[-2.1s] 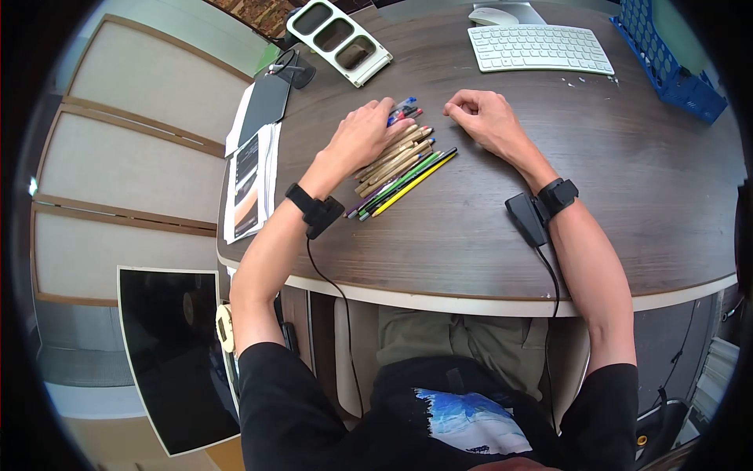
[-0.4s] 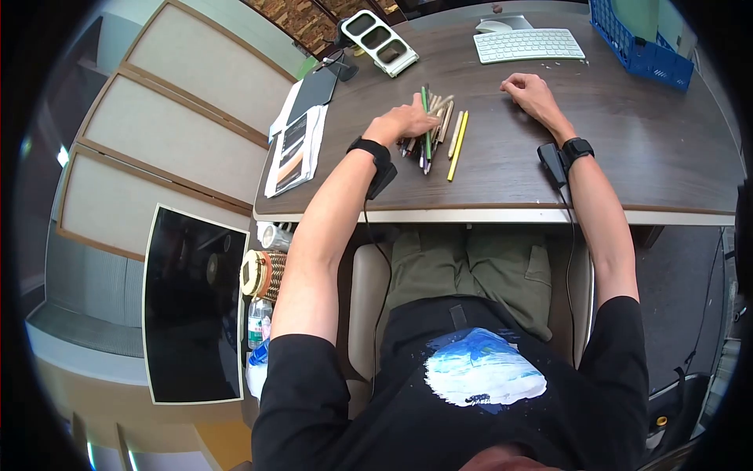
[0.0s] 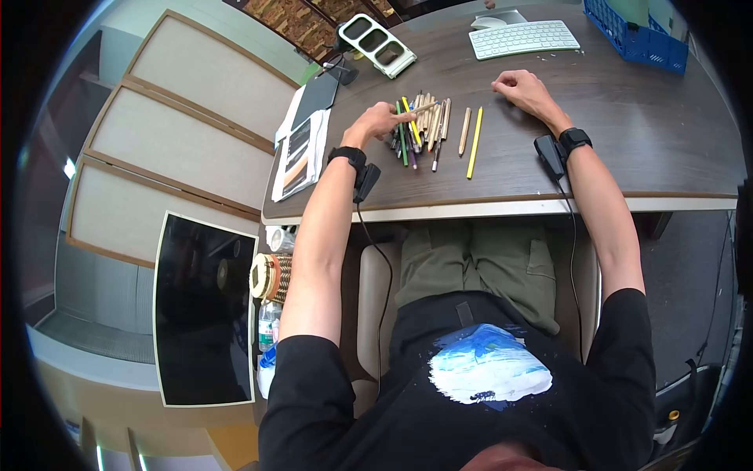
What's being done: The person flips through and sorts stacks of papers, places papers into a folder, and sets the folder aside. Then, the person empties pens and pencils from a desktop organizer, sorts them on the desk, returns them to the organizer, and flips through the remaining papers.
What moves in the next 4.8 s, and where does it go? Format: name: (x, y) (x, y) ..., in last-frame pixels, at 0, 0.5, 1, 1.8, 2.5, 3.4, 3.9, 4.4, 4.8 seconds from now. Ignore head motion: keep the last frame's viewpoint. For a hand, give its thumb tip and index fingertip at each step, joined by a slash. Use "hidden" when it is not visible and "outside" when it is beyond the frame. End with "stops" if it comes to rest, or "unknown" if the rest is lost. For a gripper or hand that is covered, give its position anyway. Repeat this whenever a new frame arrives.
bunch of pens and pencils: (421, 127) (437, 128) (443, 129) (445, 115) (434, 115) (441, 117) (434, 113) (426, 126) (427, 123)
green pencil: (402, 139) hidden hidden hidden hidden hidden hidden (446, 145) (446, 145)
left hand: (417, 115)/(397, 120) (452, 112)/(428, 109) (465, 138)/(429, 107) (462, 132)/(434, 97) (441, 108)/(419, 116) (465, 124)/(432, 94) (448, 112)/(423, 88) (427, 109)/(399, 114) (413, 113)/(394, 123)
right hand: (494, 86)/(498, 89) (469, 128)/(468, 126) (476, 113)/(471, 110) (470, 121)/(466, 118) (474, 110)/(472, 107) (483, 98)/(480, 96) stops

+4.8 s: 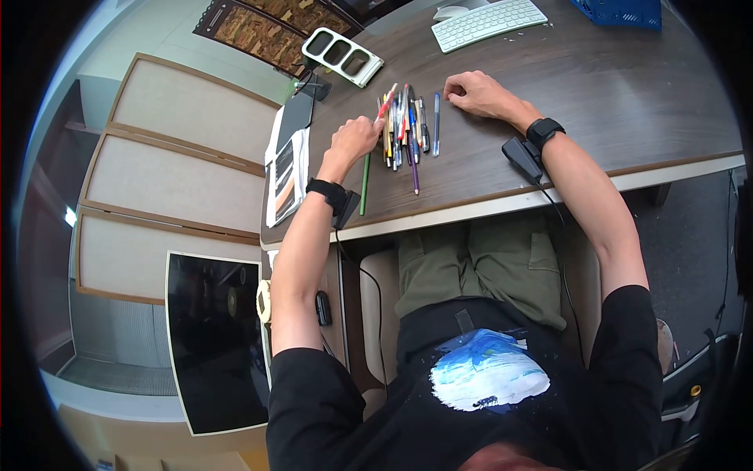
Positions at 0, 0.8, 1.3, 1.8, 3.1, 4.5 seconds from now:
bunch of pens and pencils: (402, 127) (402, 127) (405, 130) (409, 126) (406, 123) (421, 119)
green pencil: (365, 184) (333, 189) (327, 147) (324, 138) hidden (391, 141)
left hand: (383, 121)/(367, 134) (370, 194)/(357, 173) (373, 148)/(363, 128) (400, 147)/(385, 121) (431, 179)/(416, 111) (371, 109)/(374, 105)
right hand: (453, 96)/(449, 96) (449, 64)/(441, 61) (479, 234)/(433, 223) (401, 107)/(377, 102) (426, 123)/(419, 103) (440, 91)/(451, 91)

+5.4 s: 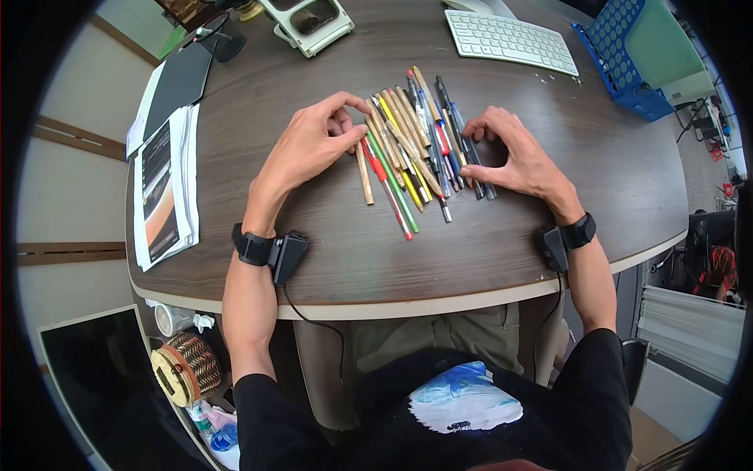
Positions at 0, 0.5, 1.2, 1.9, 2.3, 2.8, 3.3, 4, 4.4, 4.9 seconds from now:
bunch of pens and pencils: (412, 141) (411, 143) (410, 145) (414, 140) (414, 140) (414, 140) (414, 140) (414, 140) (411, 146) (395, 164)
clear pen with blue end: (474, 153) (472, 142) (474, 128) (487, 103) (520, 91) stops
black gel pen: (459, 134) (459, 134) (459, 134) (459, 134) (459, 134) (512, 94) (504, 90) stops
slim black pen: hidden hidden hidden hidden hidden (446, 99) (451, 101) (499, 94) stops
left hand: (363, 132)/(365, 115) (398, 148)/(394, 114) (390, 126)/(387, 110) (391, 128)/(385, 108) (389, 128)/(385, 107) (390, 127)/(385, 108) (390, 129)/(386, 108) (388, 128)/(384, 108) (396, 130)/(397, 99) (399, 141)/(402, 124)
right hand: (468, 164)/(471, 133) (465, 182)/(460, 126) (476, 174)/(473, 114) (518, 133)/(525, 128) (488, 151)/(501, 134) (521, 118)/(526, 107) (478, 140)/(472, 122) (476, 146)/(476, 127) (465, 170)/(450, 144) (467, 175)/(456, 150)

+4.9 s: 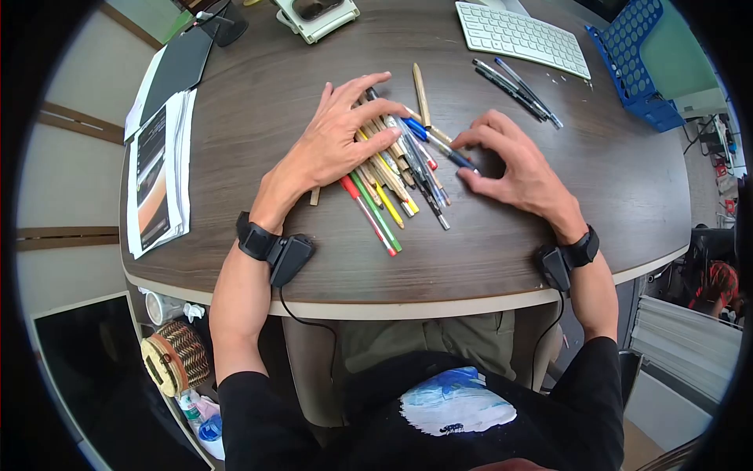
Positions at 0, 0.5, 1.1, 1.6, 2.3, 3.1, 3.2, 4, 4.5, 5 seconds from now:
blue-capped pen: (438, 142) (435, 135) (447, 123) (449, 122) (456, 137) (475, 101) stops
clear pen with red cap: (422, 153) (422, 153) (439, 128) (455, 134) (469, 145) (498, 113) stops
pair of tan wooden pens: (424, 108) (424, 108) (424, 108) (424, 108) (424, 108) (424, 108) (424, 108) (415, 112) (394, 105) (398, 101)
purple pencil: (431, 174) (431, 174) (431, 174) (431, 174) (431, 174) (431, 174) (431, 174) (431, 174) (431, 174) (405, 132)
left hand: (397, 135)/(402, 118) (392, 131)/(392, 119) (387, 129)/(385, 119) (390, 128)/(387, 110) (382, 129)/(397, 113) (382, 130)/(383, 120) unknown
right hand: (468, 175)/(458, 148) (467, 162)/(457, 142) (474, 156)/(480, 142) (482, 148)/(477, 127) (510, 149)/(499, 137) (493, 126)/(487, 103) (463, 135)/(457, 97) (444, 125)/(444, 106) (441, 127)/(437, 112) (446, 164)/(448, 144)

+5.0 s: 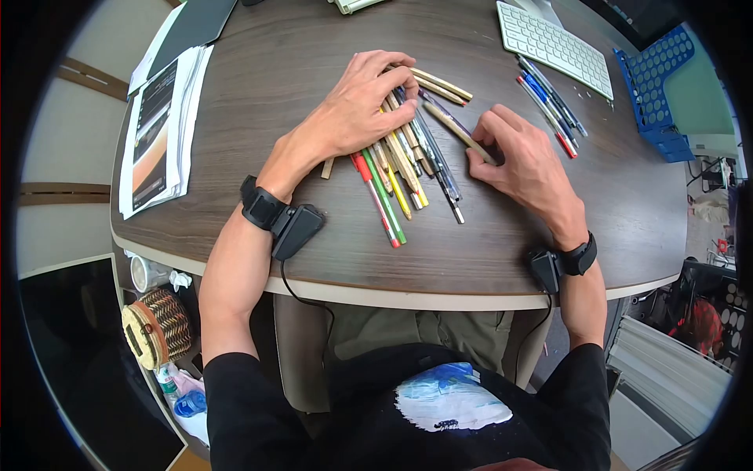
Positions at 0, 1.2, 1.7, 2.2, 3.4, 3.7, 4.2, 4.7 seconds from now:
tan wooden pencil: (458, 132) (441, 92) stops
purple pencil: (449, 117) (448, 116) (469, 123) (506, 184) (495, 184) stops
black pencil: (438, 153) (438, 153) (464, 126) (501, 193) stops
clear pen with blue end: (439, 156) (439, 156) (439, 156) (439, 156) (479, 122) (461, 118) (455, 110) (446, 109)
left hand: (410, 105)/(403, 98) (406, 107)/(406, 100) (406, 107)/(406, 101) (406, 105)/(404, 97) (405, 104)/(416, 88) stops
right hand: (473, 157)/(479, 137) (480, 148)/(483, 132) (498, 153)/(486, 126) (524, 185)/(519, 170) (515, 141)/(518, 130) (504, 134)/(505, 123) (489, 123)/(482, 106) (485, 122)/(474, 104)

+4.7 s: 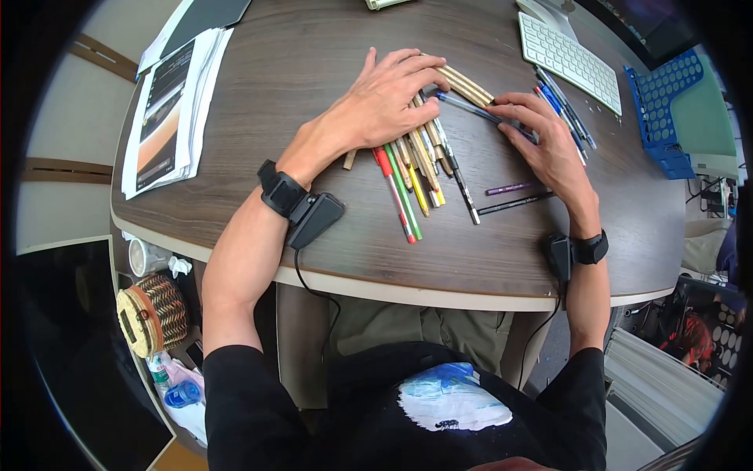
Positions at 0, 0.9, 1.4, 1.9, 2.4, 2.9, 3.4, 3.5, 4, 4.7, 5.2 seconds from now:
pair of tan wooden pens: (465, 81) (445, 67) stops
tan wooden pencil: (465, 92) (447, 78) stops
clear pen with blue end: (478, 112) (530, 102) (553, 104) stops
black and white pen: hidden (441, 134) (441, 134) (444, 119) (470, 115) (479, 116) (485, 120) (484, 121) (533, 100) (545, 111) (545, 111)
black pencil with white end: (464, 187) (464, 187) (464, 187) (464, 187) (464, 187) (464, 187) (464, 187) (464, 187) (464, 187) (461, 139) (472, 134)
left hand: (430, 103)/(440, 88) (427, 100)/(427, 78) stops
right hand: (504, 128)/(495, 109) (552, 125)/(555, 117) (518, 127)/(524, 120) (465, 164)/(461, 140) (503, 141)/(505, 123) (500, 135)/(503, 122) (499, 134)/(503, 120) (498, 137)/(501, 123) (543, 117)/(547, 105) (477, 172)/(479, 147) (506, 165)/(495, 147)

